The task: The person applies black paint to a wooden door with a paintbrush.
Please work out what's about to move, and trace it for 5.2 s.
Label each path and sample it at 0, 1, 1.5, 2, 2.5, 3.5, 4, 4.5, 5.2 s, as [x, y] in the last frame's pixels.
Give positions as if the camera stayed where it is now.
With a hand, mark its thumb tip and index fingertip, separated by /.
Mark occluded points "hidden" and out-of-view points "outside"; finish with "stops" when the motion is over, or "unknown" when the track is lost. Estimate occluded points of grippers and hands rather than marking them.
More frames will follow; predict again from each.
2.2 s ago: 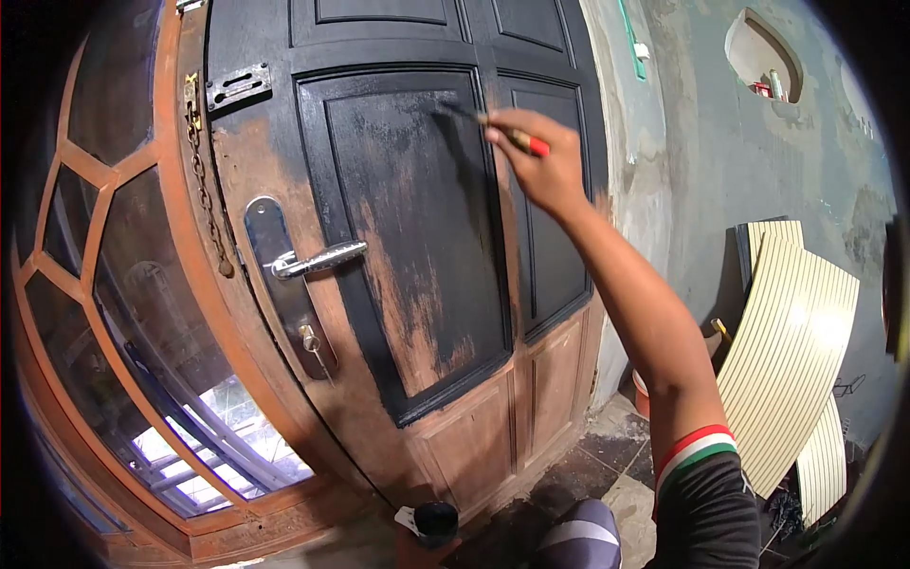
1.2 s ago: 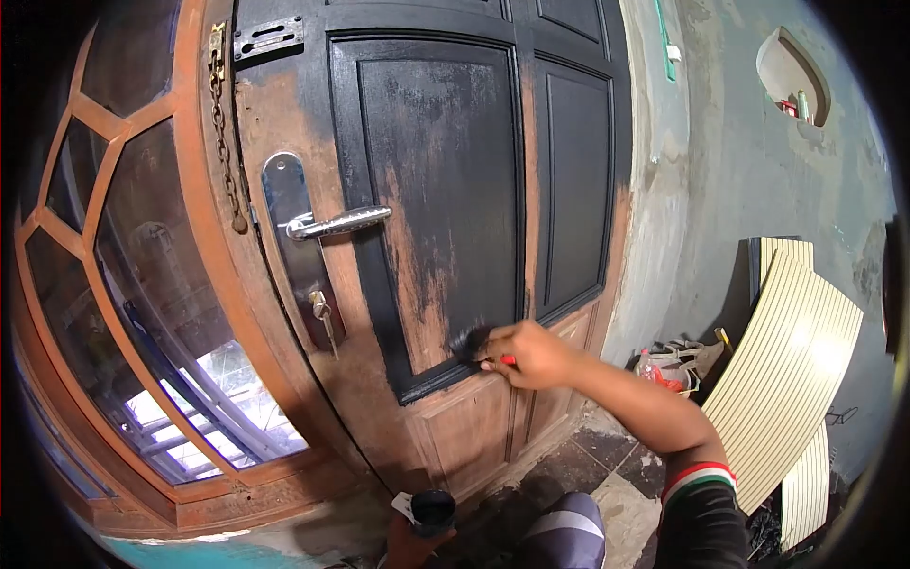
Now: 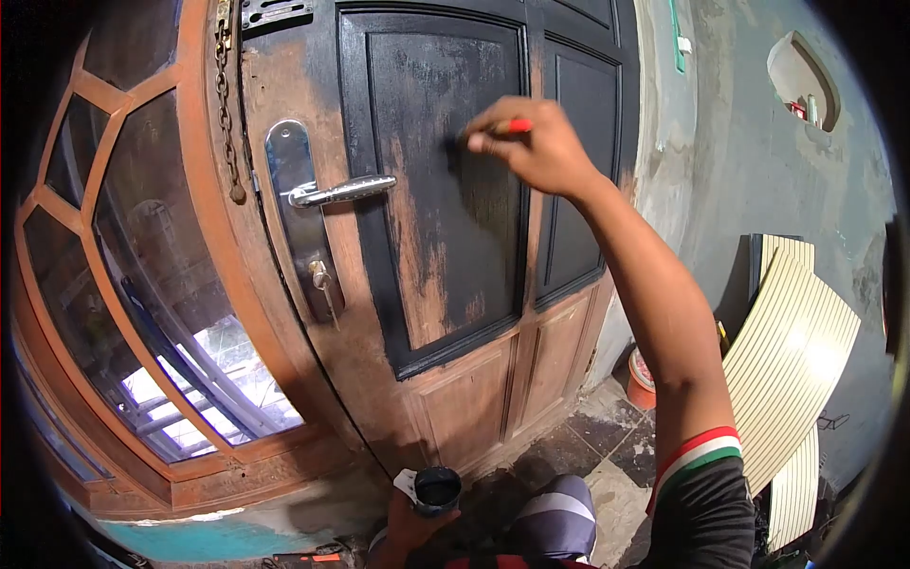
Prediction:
red-tipped paintbrush: [495, 129] [453, 164] [438, 218] [460, 342] [480, 133] [512, 329] [520, 302] [544, 217] [529, 450]
small cup of black paint: [435, 491] [435, 490] [429, 487] [420, 493] [423, 494] [417, 491] [433, 488] [450, 481] [470, 465]
left hand: [460, 513]/[429, 480] [458, 512]/[430, 480] [453, 510]/[425, 477] [445, 517]/[416, 481] [451, 515]/[426, 481] [442, 514]/[416, 482] [454, 510]/[431, 478] [475, 503]/[448, 469] [484, 489]/[455, 448]
right hand: [473, 143]/[475, 135] [463, 179]/[447, 157] [434, 222]/[432, 219] [473, 354]/[459, 349] [500, 155]/[473, 128] [514, 338]/[511, 334] [530, 306]/[515, 296] [544, 224]/[540, 208] [528, 450]/[539, 442]

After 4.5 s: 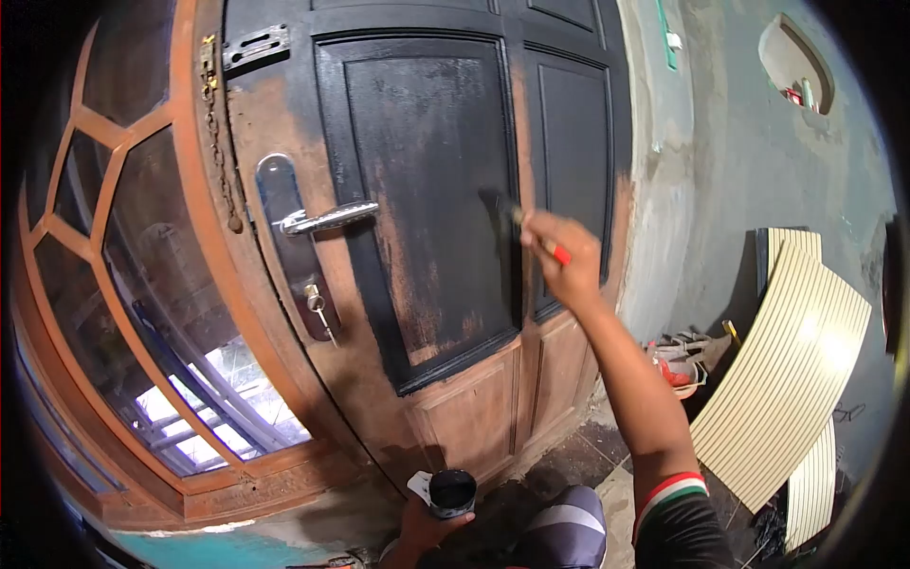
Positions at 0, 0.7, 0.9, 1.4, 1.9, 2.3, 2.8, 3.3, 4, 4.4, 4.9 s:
red-tipped paintbrush: [530, 230] [524, 463] [492, 477] [466, 483] [470, 483] [495, 468] [486, 393] [456, 268] [469, 185] [429, 272] [405, 287]
small cup of black paint: [451, 494] [472, 477] [472, 484] [457, 489] [454, 472] [452, 447] [444, 431] [428, 466] [431, 484] [430, 487] [438, 495]
left hand: [476, 514]/[449, 482] [486, 501]/[457, 461] [484, 502]/[453, 463] [470, 509]/[435, 468] [467, 500]/[434, 462] [470, 472]/[435, 435] [465, 455]/[436, 423] [449, 489]/[424, 460] [455, 504]/[433, 473] [452, 509]/[428, 479] [458, 517]/[437, 485]
right hand: [530, 237]/[525, 221] [522, 463]/[533, 455] [481, 483]/[488, 474] [451, 489]/[461, 480] [463, 488]/[464, 478] [484, 475]/[487, 467] [483, 404]/[484, 395] [453, 276]/[450, 270] [469, 189]/[466, 179] [430, 287]/[425, 279] [409, 296]/[401, 286]

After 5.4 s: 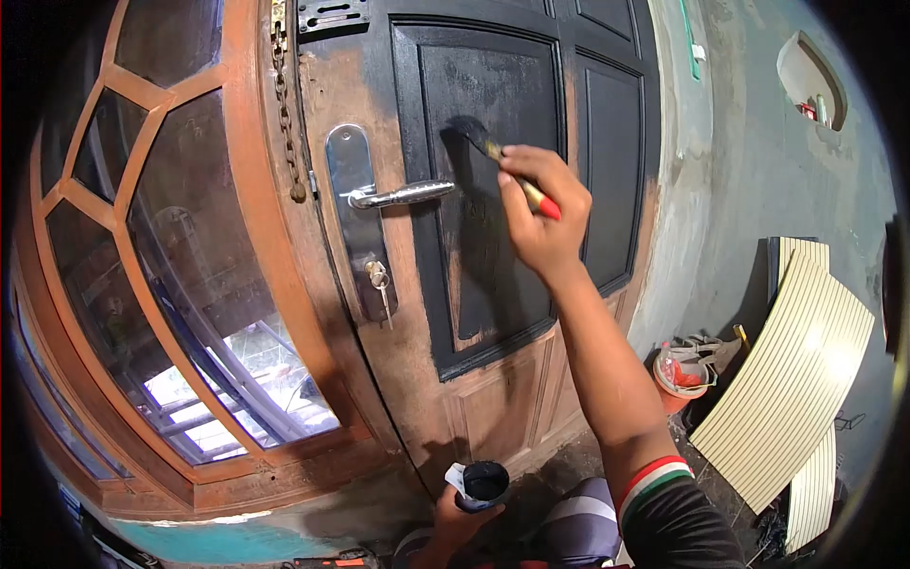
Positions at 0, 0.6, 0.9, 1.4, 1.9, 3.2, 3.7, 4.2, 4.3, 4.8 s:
red-tipped paintbrush: [506, 166] [505, 252] [500, 79] [505, 229] [530, 216] [513, 187] [558, 70] [555, 73] [546, 58] [496, 132]
right hand: [512, 173]/[511, 166] [499, 253]/[500, 253] [487, 83]/[485, 87] [492, 239]/[495, 245] [533, 224]/[529, 219] [510, 194]/[503, 185] [551, 73]/[545, 73] [546, 71]/[536, 73] [543, 63]/[533, 60] [499, 131]/[494, 129]

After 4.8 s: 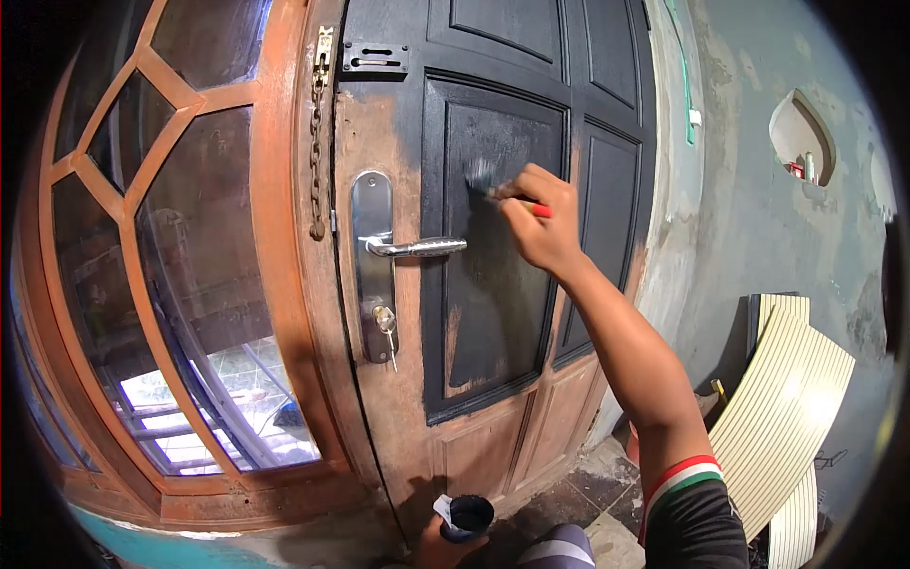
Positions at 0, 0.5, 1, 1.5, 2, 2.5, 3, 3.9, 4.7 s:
red-tipped paintbrush: [510, 198] [529, 147] [521, 180] [526, 134] [528, 114] [525, 197] [527, 352] [582, 135] [573, 197]
small cup of black paint: [468, 518] [466, 517] [463, 515] [461, 513] [457, 517] [457, 523] [385, 472] [312, 308] [283, 242]
left hand: [487, 538]/[464, 509] [479, 534]/[457, 509] [478, 534]/[454, 505] [475, 527]/[451, 502] [472, 533]/[454, 506] [484, 546]/[449, 511] [466, 532]/[399, 442] [469, 431]/[320, 297] [307, 307]/[301, 239]
right hand: [513, 197]/[509, 195] [534, 152]/[529, 148] [517, 186]/[519, 182] [529, 144]/[522, 144] [525, 113]/[519, 119] [516, 200]/[515, 205] [520, 353]/[517, 346] [572, 123]/[573, 133] [569, 191]/[565, 194]

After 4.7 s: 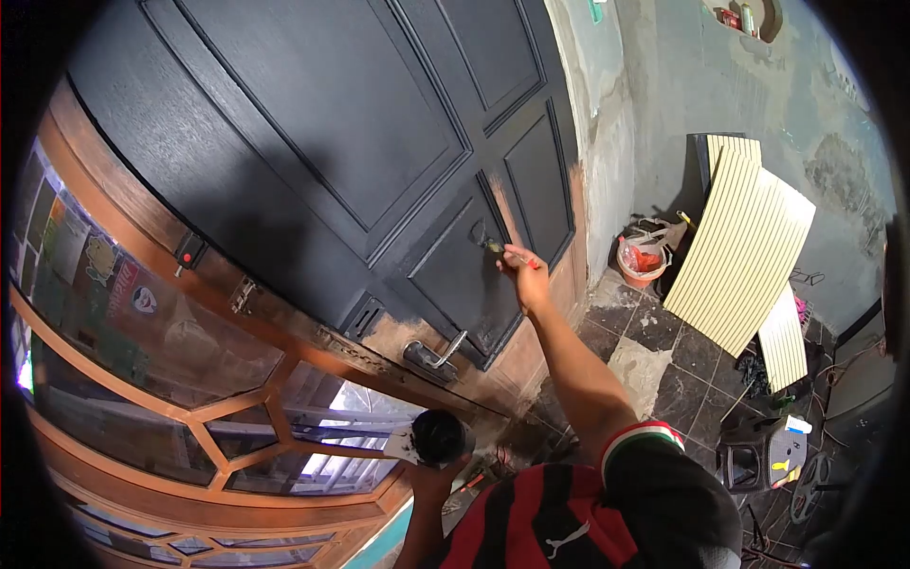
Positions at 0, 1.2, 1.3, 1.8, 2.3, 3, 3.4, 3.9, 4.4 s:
red-tipped paintbrush: [509, 252] [458, 284] [456, 280] [440, 301] [486, 244] [510, 286] [499, 260] [483, 265] [483, 273]
small cup of black paint: [437, 438] [464, 435] [463, 435] [437, 437] [430, 434] [452, 432] [468, 434] [467, 441] [446, 439]
left hand: [469, 456]/[431, 425] [501, 448]/[460, 422] [499, 448]/[457, 421] [468, 451]/[430, 427] [459, 450]/[420, 423] [486, 445]/[442, 423] [506, 441]/[464, 424] [503, 453]/[457, 435] [482, 449]/[445, 430]
right hand: [506, 252]/[503, 246] [455, 284]/[449, 274] [454, 281]/[444, 276] [437, 306]/[434, 300] [487, 245]/[488, 238] [511, 292]/[506, 285] [493, 264]/[491, 255] [483, 273]/[480, 262] [478, 277]/[476, 267]

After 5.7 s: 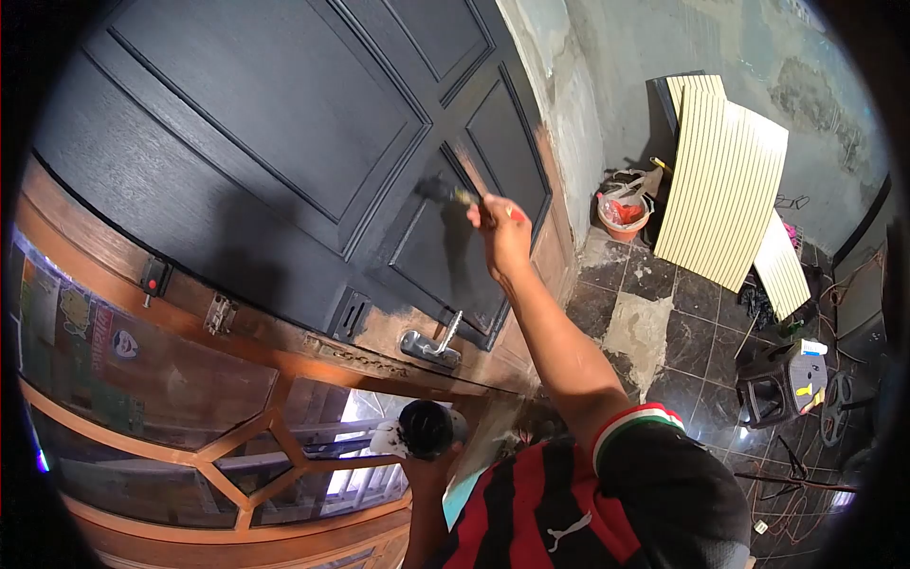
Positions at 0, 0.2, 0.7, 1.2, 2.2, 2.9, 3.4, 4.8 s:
red-tipped paintbrush: [475, 201] [506, 267] [491, 247] [500, 242] [482, 181] [475, 181] [468, 175] [512, 323]
small cup of black paint: [425, 430] [429, 428] [427, 429] [439, 426] [498, 418] [497, 432] [510, 439] [546, 388]
left hand: [458, 447]/[424, 419] [461, 445]/[425, 419] [462, 445]/[427, 416] [471, 443]/[432, 417] [536, 421]/[489, 411] [538, 430]/[491, 424] [547, 437]/[505, 432] [564, 388]/[539, 385]
right hand: [486, 201]/[479, 205] [506, 262]/[504, 267] [490, 240]/[488, 245] [501, 239]/[505, 243] [484, 177]/[482, 180] [480, 183]/[476, 184] [473, 175]/[469, 178] [509, 324]/[508, 320]

